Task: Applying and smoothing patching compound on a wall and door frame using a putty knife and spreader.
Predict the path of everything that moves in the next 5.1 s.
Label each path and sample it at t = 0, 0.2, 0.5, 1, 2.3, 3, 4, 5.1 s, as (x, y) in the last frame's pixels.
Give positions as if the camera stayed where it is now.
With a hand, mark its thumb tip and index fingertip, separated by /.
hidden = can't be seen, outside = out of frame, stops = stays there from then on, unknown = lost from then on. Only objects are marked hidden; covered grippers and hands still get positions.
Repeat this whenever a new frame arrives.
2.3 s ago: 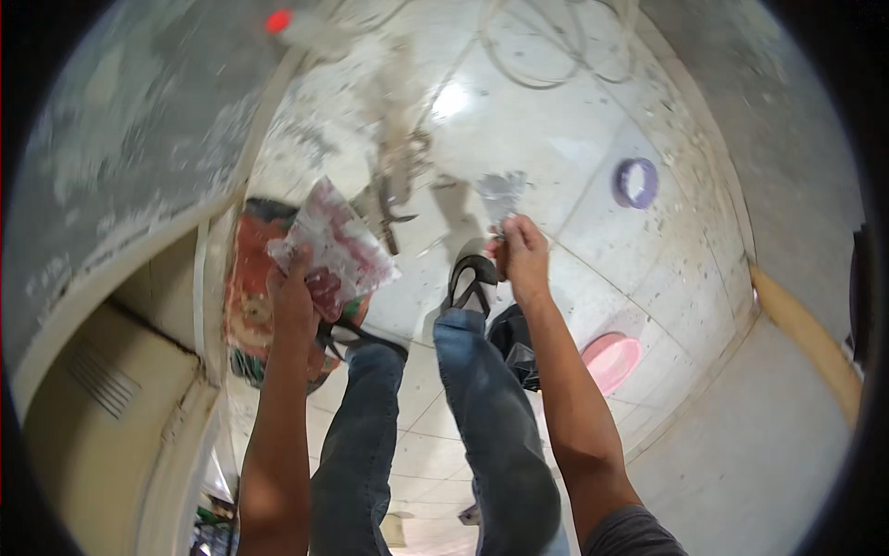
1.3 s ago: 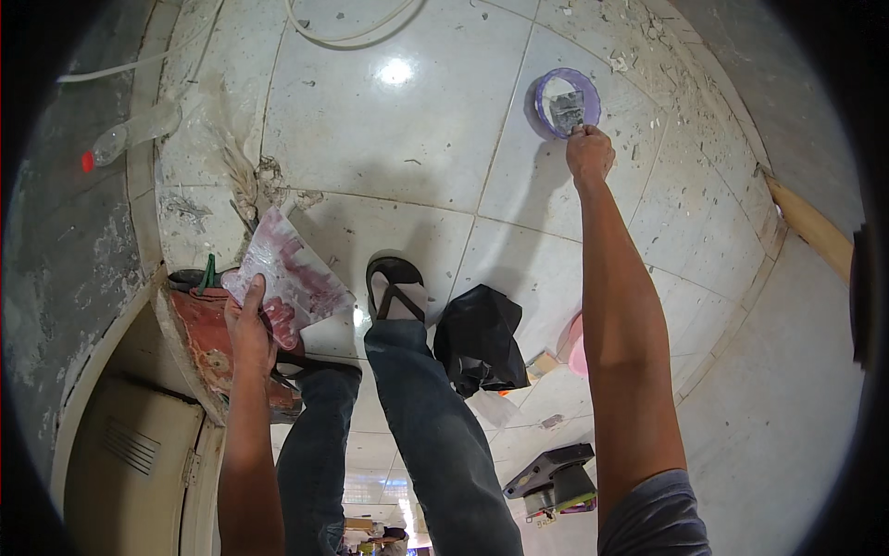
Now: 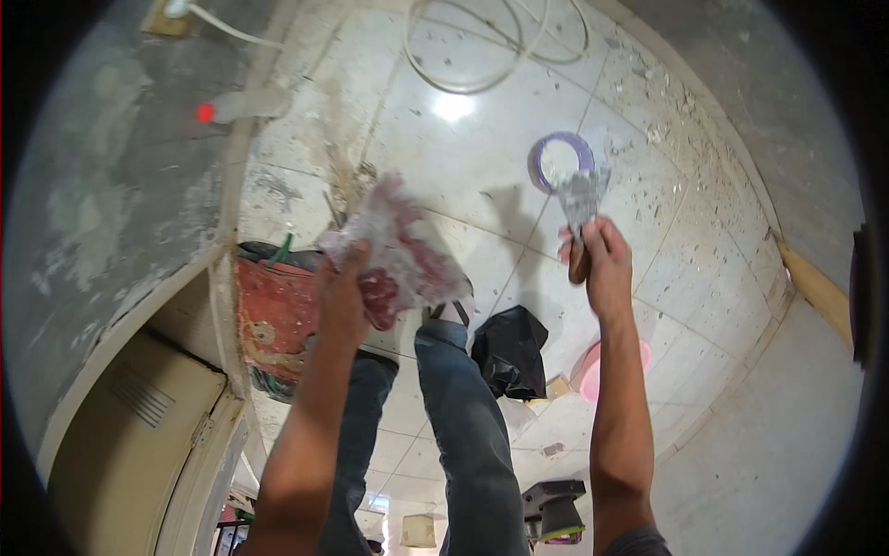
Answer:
red plastic spreader smeared with putty: (397, 259) (392, 298) hidden hidden hidden (141, 553) (161, 544) (164, 544)
metal putty knife with wooden handle: (581, 220) (585, 278) hidden hidden hidden hidden hidden hidden
left hand: (359, 243)/(359, 239) (319, 275)/(334, 264) unknown
right hand: (591, 219)/(574, 224) (595, 297)/(573, 305) unknown

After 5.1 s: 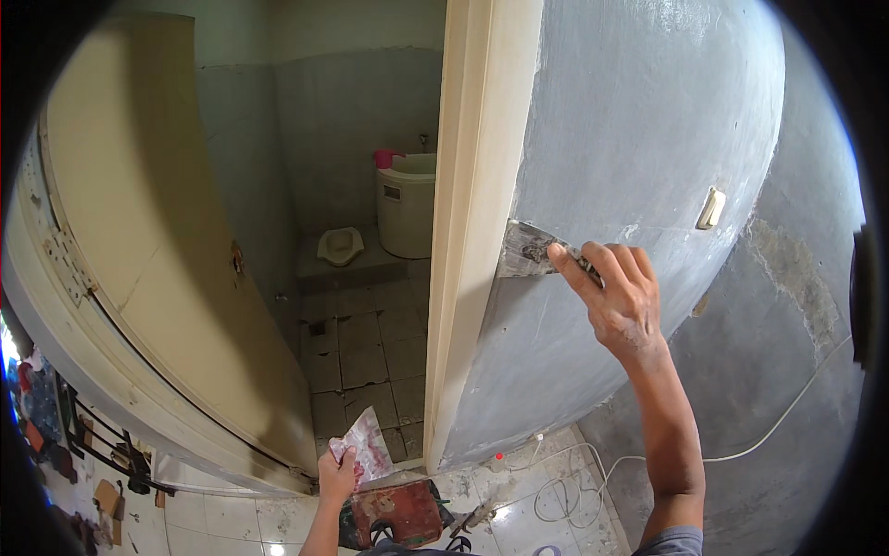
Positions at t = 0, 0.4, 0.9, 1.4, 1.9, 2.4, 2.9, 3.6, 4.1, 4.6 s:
red plastic spreader smeared with putty: (364, 448) (361, 449) (355, 453) (360, 451) (368, 453) (373, 451) (370, 449) (469, 437) (458, 443) (448, 423)
metal putty knife with wooden handle: (550, 254) (564, 242) (574, 269) (574, 254) (561, 230) (567, 237) (562, 296) (528, 414) (532, 440) (513, 486)
left hand: (351, 450)/(352, 454) (349, 451)/(351, 454) (342, 454)/(343, 458) (348, 451)/(349, 456) (353, 454)/(355, 458) (357, 452)/(360, 454) (353, 446)/(356, 448) (438, 414)/(450, 411) (432, 416)/(443, 412) (423, 429)/(433, 419)
right hand: (586, 277)/(555, 245) (601, 261)/(572, 230) (592, 296)/(582, 262) (604, 281)/(581, 249) (604, 249)/(574, 222) (603, 267)/(577, 236) (581, 328)/(571, 294) (530, 433)/(519, 414) (560, 446)/(529, 434) (525, 491)/(506, 495)

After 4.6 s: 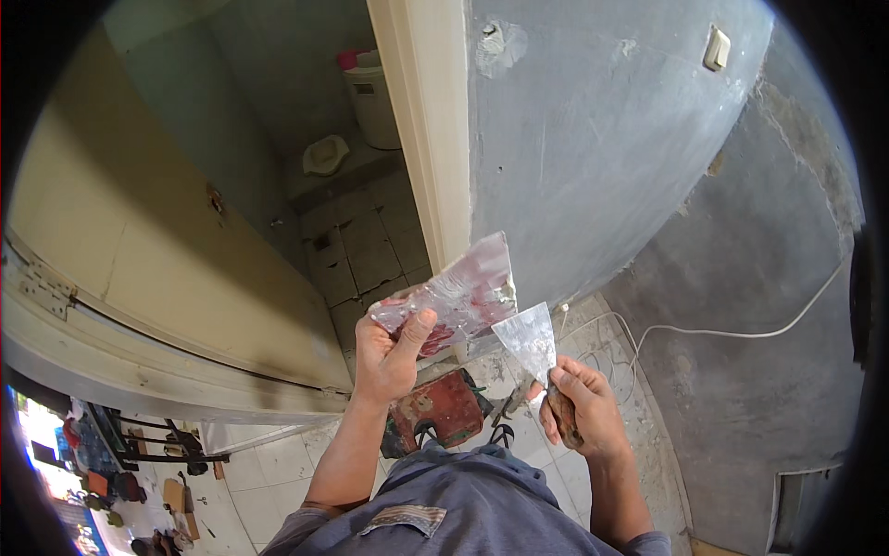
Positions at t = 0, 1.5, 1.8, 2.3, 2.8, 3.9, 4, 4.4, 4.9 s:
red plastic spreader smeared with putty: (456, 297) (411, 355) (416, 353) (405, 348) stops
metal putty knife with wooden handle: (543, 366) (588, 82) (557, 59) (556, 50) (535, 45) (553, 50) (527, 47) (567, 49) (590, 75)
left hand: (427, 309)/(437, 296) (398, 363)/(398, 357) (404, 362)/(404, 357) (394, 357)/(395, 353) (393, 355)/(394, 359) (383, 360)/(386, 364) (385, 358)/(387, 362) (386, 356)/(388, 357) (382, 353)/(383, 355)
right hand: (558, 370)/(537, 378) (620, 104)/(593, 67) (603, 72)/(562, 42) (611, 67)/(564, 34) (597, 65)/(548, 35) (610, 72)/(568, 39) (596, 67)/(547, 37) (618, 83)/(580, 43) (613, 122)/(597, 77)

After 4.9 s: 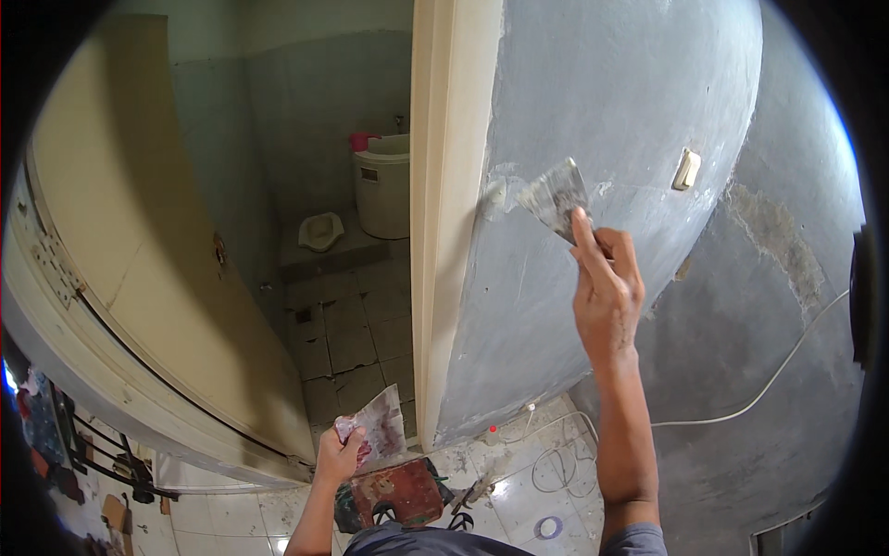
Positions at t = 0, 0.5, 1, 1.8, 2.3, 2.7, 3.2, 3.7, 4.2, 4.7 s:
red plastic spreader smeared with putty: (376, 428) (370, 423) (375, 425) (374, 425) (361, 426) (430, 425) (458, 437) (442, 410) (452, 437) (409, 424)
metal putty knife with wooden handle: (569, 213) (535, 204) (536, 235) (533, 191) (500, 361) (508, 416) (522, 426) (517, 464) (501, 465) (519, 415)
left hand: (360, 429)/(360, 431) (360, 426)/(358, 431) (362, 426)/(360, 433) (357, 425)/(357, 432) (348, 419)/(352, 421) (404, 401)/(411, 400) (436, 414)/(445, 412) (422, 414)/(426, 406) (431, 447)/(446, 433) (393, 438)/(403, 423)
right hand: (583, 251)/(574, 216) (551, 254)/(536, 211) (545, 285)/(539, 243) (549, 242)/(538, 197) (508, 386)/(508, 360) (509, 433)/(498, 420) (544, 434)/(519, 424) (533, 464)/(517, 471) (514, 459)/(500, 464) (532, 419)/(514, 429)

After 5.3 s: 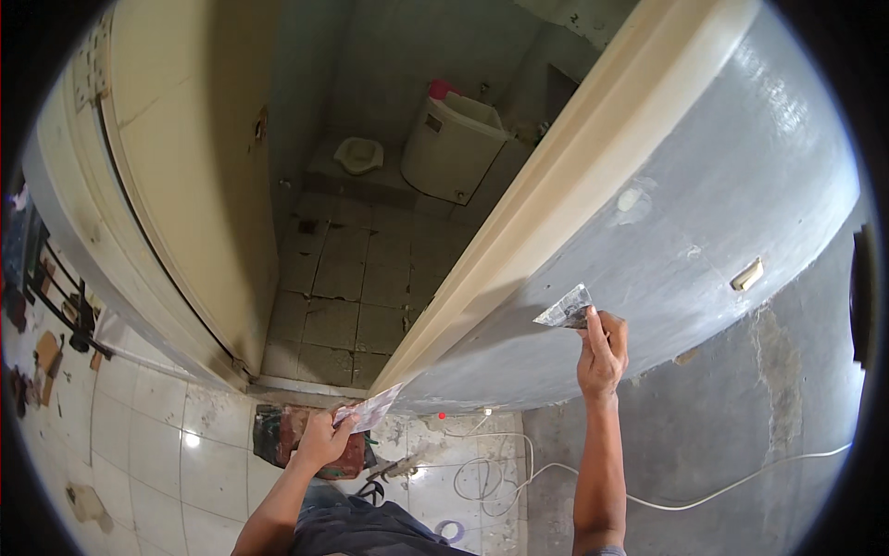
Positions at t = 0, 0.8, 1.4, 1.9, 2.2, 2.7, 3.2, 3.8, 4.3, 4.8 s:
red plastic spreader smeared with putty: (368, 410) (355, 416) (349, 412) (343, 410) (338, 410) (344, 405) (345, 407) (379, 431) (418, 450) (393, 424)
metal putty knife with wooden handle: (578, 314) (579, 286) (577, 294) (562, 294) (583, 307) (566, 303) (566, 300) (512, 424) (465, 461) (484, 464)
left hand: (354, 418)/(353, 411) (344, 425)/(343, 420) (337, 418)/(337, 413) (330, 415)/(330, 410) (324, 416)/(325, 414) (330, 408)/(331, 407) (329, 409)/(330, 410) (359, 417)/(359, 410) (404, 421)/(408, 420) (380, 395)/(390, 391)
right hand: (590, 328)/(588, 307) (604, 310)/(588, 287) (599, 322)/(585, 294) (588, 326)/(576, 293) (603, 334)/(593, 303) (591, 335)/(584, 302) (586, 336)/(581, 303) (521, 433)/(504, 430) (475, 484)/(474, 461) (491, 488)/(486, 467)

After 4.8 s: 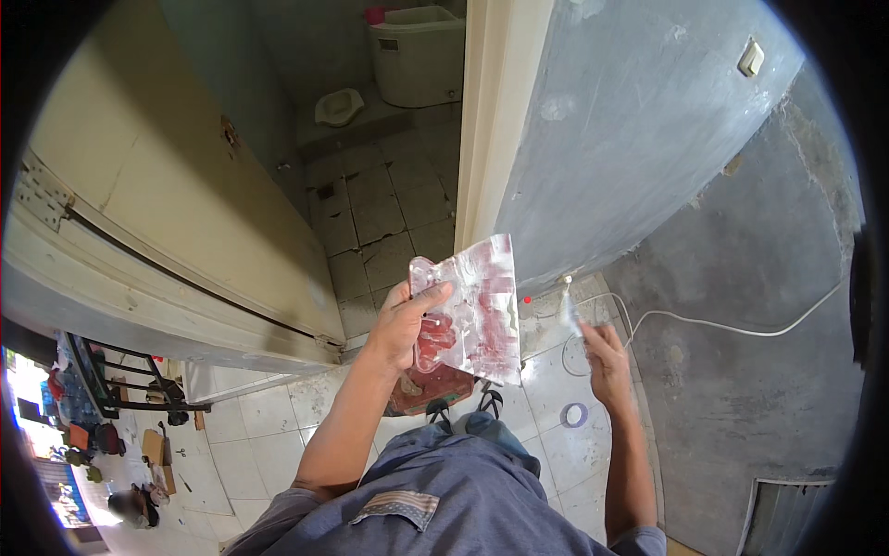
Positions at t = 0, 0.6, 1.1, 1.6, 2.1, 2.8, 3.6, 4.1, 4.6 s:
red plastic spreader smeared with putty: (469, 311) (489, 317) (475, 334) (439, 327) (463, 341) (472, 326) stops
metal putty knife with wooden handle: (575, 322) (532, 371) (533, 377) (554, 311) (565, 213) (560, 170) (558, 156) (567, 171) (561, 176)
left hand: (445, 287)/(454, 281) (467, 325)/(475, 312) (445, 351)/(473, 333) (423, 325)/(424, 333) (451, 330)/(450, 328) (462, 329)/(463, 332) (456, 319)/(454, 328) stops
right hand: (591, 346)/(578, 325) (546, 369)/(530, 372) (544, 375)/(530, 382) (565, 314)/(543, 314) (564, 235)/(560, 211) (568, 189)/(559, 175) (574, 176)/(557, 165) (584, 191)/(565, 177) (586, 201)/(562, 182)

